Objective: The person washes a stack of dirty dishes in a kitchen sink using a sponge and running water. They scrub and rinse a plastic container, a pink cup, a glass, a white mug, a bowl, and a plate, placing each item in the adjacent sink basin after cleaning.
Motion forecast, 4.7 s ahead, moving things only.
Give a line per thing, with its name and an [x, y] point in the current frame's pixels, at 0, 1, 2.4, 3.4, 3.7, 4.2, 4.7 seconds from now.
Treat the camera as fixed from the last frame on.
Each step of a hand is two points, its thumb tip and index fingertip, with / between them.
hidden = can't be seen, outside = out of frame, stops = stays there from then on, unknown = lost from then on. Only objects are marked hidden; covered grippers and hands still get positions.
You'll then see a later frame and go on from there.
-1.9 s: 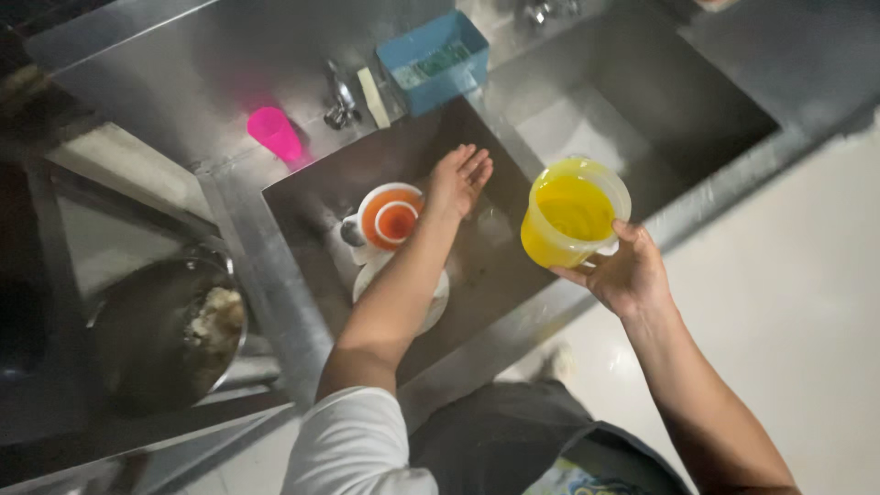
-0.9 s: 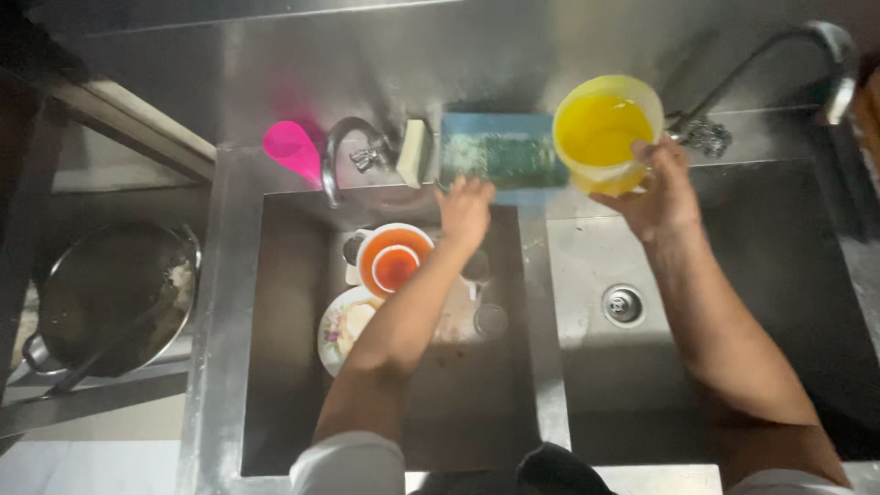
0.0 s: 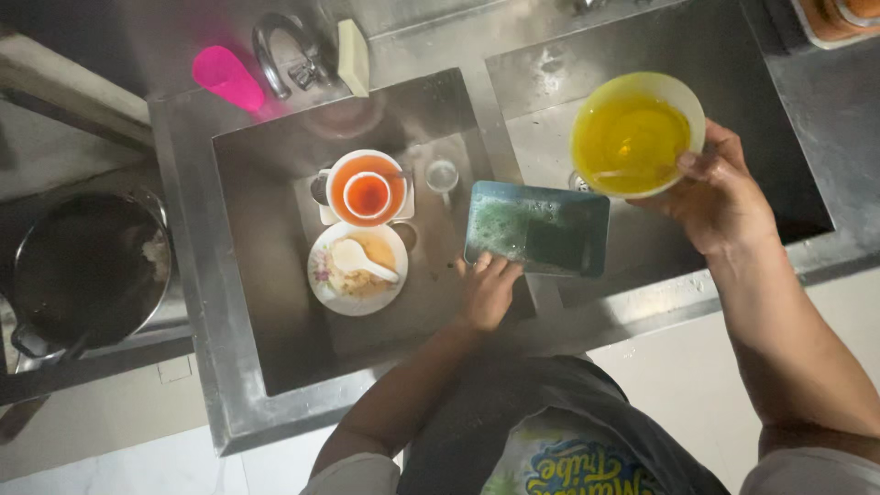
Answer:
translucent pitcher of yellow soap: [637, 136] [602, 197] [584, 196] [597, 180] [608, 165] [540, 10] [524, 1]
blue rectangular plastic container: [538, 230] [543, 232] [546, 235] [545, 229] [547, 230] [552, 249] [567, 252]
yellow and green sponge: [539, 234] [533, 256] [521, 260] [535, 245] stops
left hand: [510, 276]/[519, 270] [485, 262]/[477, 242] [474, 244]/[464, 219] [577, 292]/[549, 226] [541, 277]/[510, 248] [494, 247]/[468, 223] [493, 236]/[476, 223]
right hand: [684, 158]/[689, 118] [637, 228]/[673, 162] [635, 220]/[646, 165] [646, 212]/[642, 173] [667, 186]/[642, 148] [597, 6]/[563, 7] [562, 15]/[576, 6]

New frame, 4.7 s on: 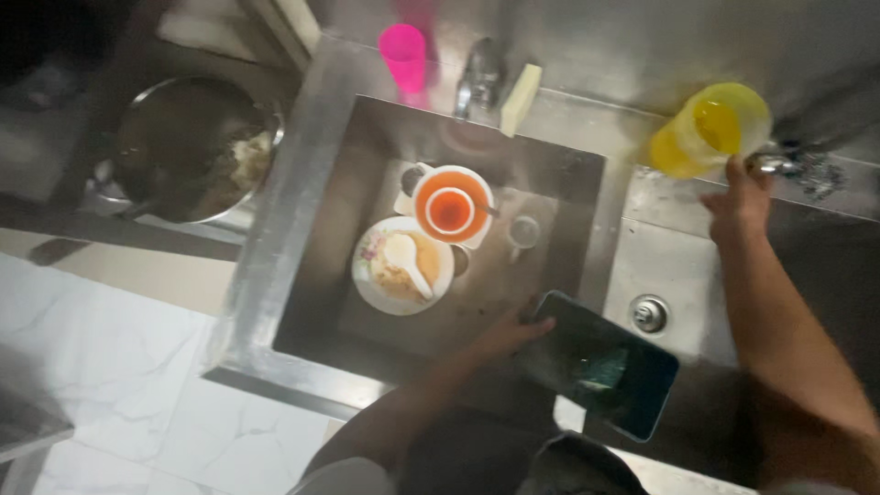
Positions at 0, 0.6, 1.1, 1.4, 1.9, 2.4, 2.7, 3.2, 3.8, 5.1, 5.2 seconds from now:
blue rectangular plastic container: [600, 363] [477, 273] [454, 235] [465, 186] [491, 192] [494, 198] [492, 196] [478, 191] [489, 196] [512, 199] [511, 205]
yellow and green sponge: [595, 366] [473, 268] [452, 237] [453, 182] [472, 198] [461, 214] [454, 212] [478, 183] [481, 198] [512, 208] [508, 206]
left hand: [551, 321]/[538, 294] [431, 258]/[417, 228] [403, 219]/[408, 208] [415, 179]/[408, 164] [435, 178]/[428, 164] [438, 177]/[433, 165] [430, 179]/[436, 168] [423, 171]/[420, 161] [432, 177]/[431, 170] [461, 172]/[457, 161] [461, 178]/[461, 168]
right hand: [734, 161]/[751, 157] [463, 139]/[456, 118] [441, 107]/[449, 104] [462, 165]/[468, 162] [477, 200]/[473, 177] [455, 230]/[446, 200] [465, 228]/[444, 205] [469, 183]/[485, 172] [488, 214]/[473, 187] [499, 233]/[499, 193] [497, 230]/[497, 190]

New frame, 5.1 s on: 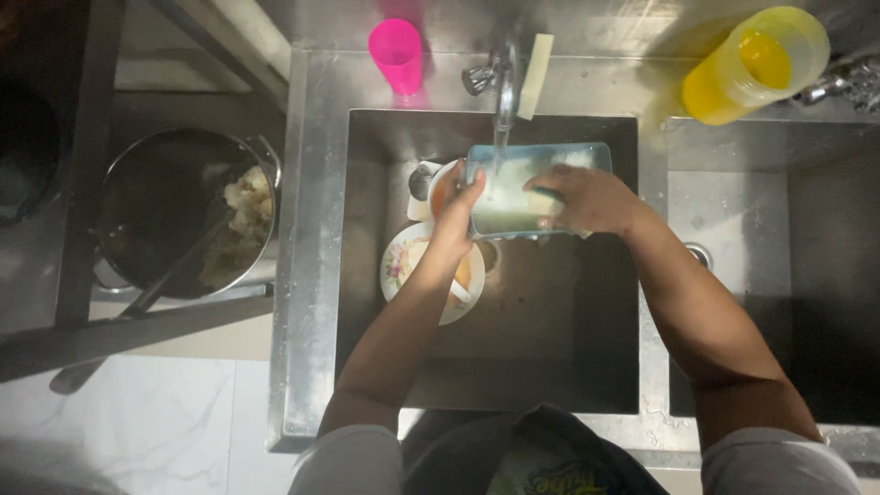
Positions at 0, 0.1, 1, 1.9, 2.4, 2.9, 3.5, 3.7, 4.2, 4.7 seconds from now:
blue rectangular plastic container: [539, 190] [538, 196] [602, 134] [636, 110] [620, 93] stops
yellow and green sponge: [546, 202] [542, 202] [598, 184] [645, 159] [638, 102] [613, 73] [553, 238] [556, 272] [542, 339] [554, 317]
pink plastic cup: [397, 56] [397, 56] [397, 56] [397, 56] [397, 56] [497, 184] [522, 261] [527, 315] [519, 308] [548, 291]
left hand: [480, 173]/[467, 160] [480, 179]/[473, 166] [553, 130]/[523, 126] [448, 221]/[452, 220] [417, 102]/[379, 69] [487, 171]/[483, 171] [511, 239]/[520, 233] [521, 263]/[546, 264] [503, 278]/[525, 282] [521, 265]/[530, 258]
right hand: [538, 232]/[527, 188] [537, 230]/[525, 186] [608, 203]/[584, 177] [659, 161]/[647, 154] [648, 123]/[627, 92] [595, 89]/[616, 30] [529, 270]/[548, 233] [531, 274]/[535, 254] [537, 352]/[524, 344] [541, 327]/[531, 289]

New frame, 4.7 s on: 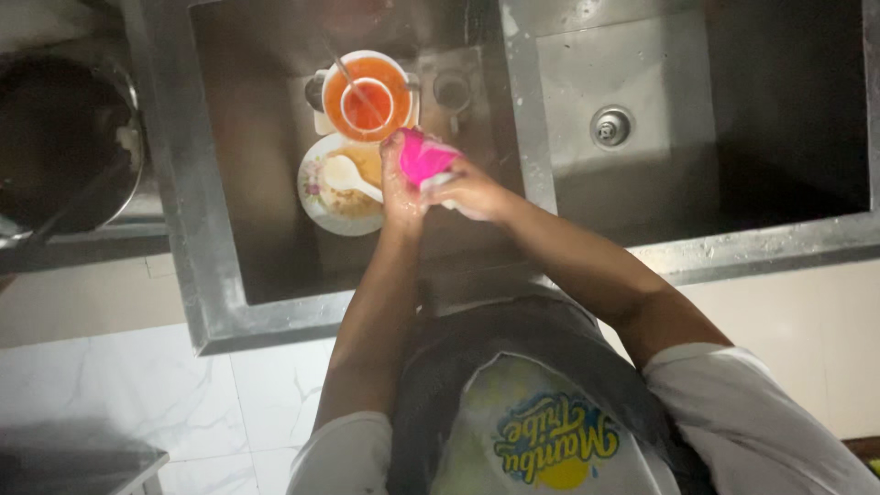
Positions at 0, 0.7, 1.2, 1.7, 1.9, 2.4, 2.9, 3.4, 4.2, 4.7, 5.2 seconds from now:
yellow and green sponge: [443, 186] [591, 187] [598, 191] [489, 107] [419, 118] [437, 111] [456, 116] [464, 195] [665, 63] [638, 89] [614, 110]
pink plastic cup: [426, 158] [576, 195] [581, 191] [587, 164] stops
clear drinking glass: hidden [464, 191] [440, 167] [410, 121] [419, 144] [439, 154] [448, 168] [445, 208] [633, 64] hidden hidden
left hand: [396, 137]/[408, 130] [477, 183]/[473, 172] [422, 153]/[431, 151] [387, 103]/[406, 100] [392, 122]/[406, 109] [407, 131]/[442, 123] [432, 170]/[459, 162] [427, 181]/[462, 187] [462, 113]/[439, 89] [458, 134]/[451, 128] [451, 136]/[437, 118]
right hand: [429, 197]/[418, 164] [582, 194]/[594, 189] [586, 180]/[599, 174] [492, 149]/[493, 124] [413, 152]/[402, 114] [428, 135]/[429, 96] [427, 128]/[435, 103] [457, 234]/[446, 195] [636, 72]/[648, 56] [541, 113]/[552, 106] [597, 114]/[618, 100]

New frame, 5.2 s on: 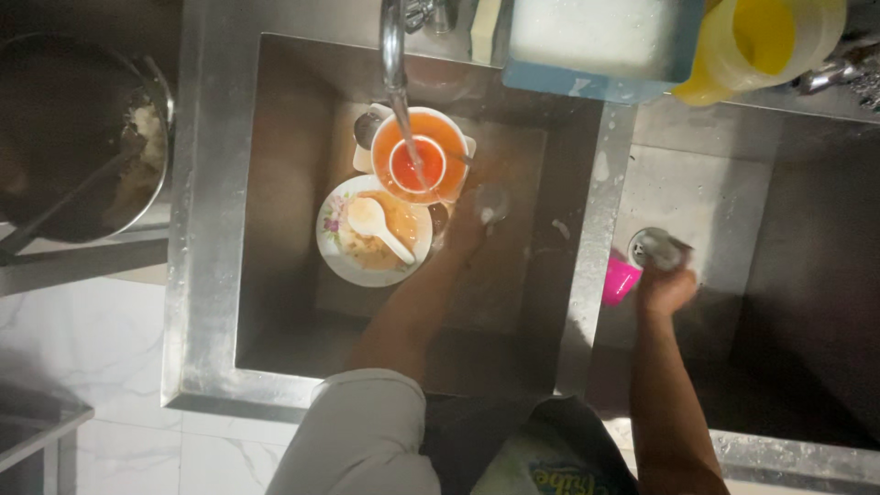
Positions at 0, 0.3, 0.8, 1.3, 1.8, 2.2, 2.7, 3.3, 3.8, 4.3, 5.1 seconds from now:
yellow and green sponge: [663, 250] [702, 256] [481, 241] [497, 269] [523, 292] [498, 313] [503, 315] [678, 218] [628, 217] [624, 207] [497, 302]
clear drinking glass: [488, 209] [456, 197] [461, 240] [464, 293] [480, 302] [459, 330] [488, 288] [655, 217] hidden hidden hidden
white mug with logo: [495, 197] [495, 197] [495, 197] [495, 197] [495, 197] [495, 197] [495, 197] [495, 197] [484, 205] [436, 204] [458, 303]
left hand: [490, 214]/[481, 190] [465, 192]/[448, 170] [452, 221]/[467, 208] [440, 268]/[479, 262] [483, 306]/[517, 300] [457, 304]/[494, 302] [495, 278]/[503, 251] [488, 234]/[481, 221] [482, 232]/[482, 218] [421, 196]/[426, 187] [429, 272]/[436, 259]
right hand: [645, 247]/[669, 242] [678, 246]/[711, 244] [464, 266]/[469, 236] [477, 291]/[487, 242] [499, 294]/[512, 233] [493, 335]/[497, 291] [510, 316]/[500, 286] [657, 222]/[671, 216] [619, 212]/[619, 221] [597, 216]/[625, 196] [496, 293]/[469, 261]

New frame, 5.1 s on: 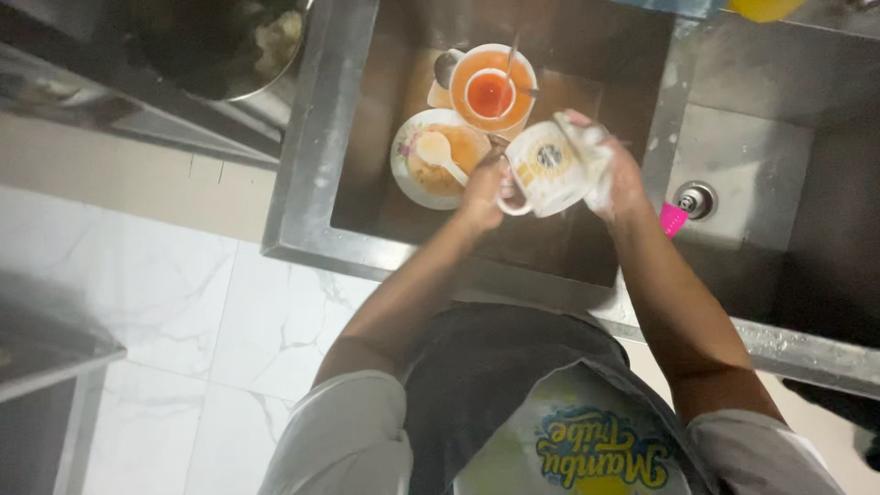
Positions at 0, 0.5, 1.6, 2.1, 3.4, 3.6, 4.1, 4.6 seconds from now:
yellow and green sponge: [588, 154] [595, 178] [751, 163] [709, 257] [585, 127] [613, 106] [601, 108] [532, 184]
white mug with logo: [546, 168] [526, 173] [715, 144] [707, 261] stops
small white bowl: [490, 94] [490, 94] [490, 94] [485, 108] [559, 143] [586, 150] [586, 163] [529, 162]
left hand: [507, 166]/[515, 154] [496, 174]/[504, 150] [599, 89]/[607, 51] [494, 145]/[492, 124] [549, 157]/[554, 152] [554, 167]/[564, 158] [537, 150]/[554, 146] [499, 134]/[535, 139]
right hand: [591, 139]/[565, 117] [622, 156]/[598, 145] [779, 193]/[754, 162] [718, 205]/[739, 208] [571, 150]/[571, 121] [634, 123]/[618, 103] [645, 116]/[611, 106] [535, 213]/[519, 190]

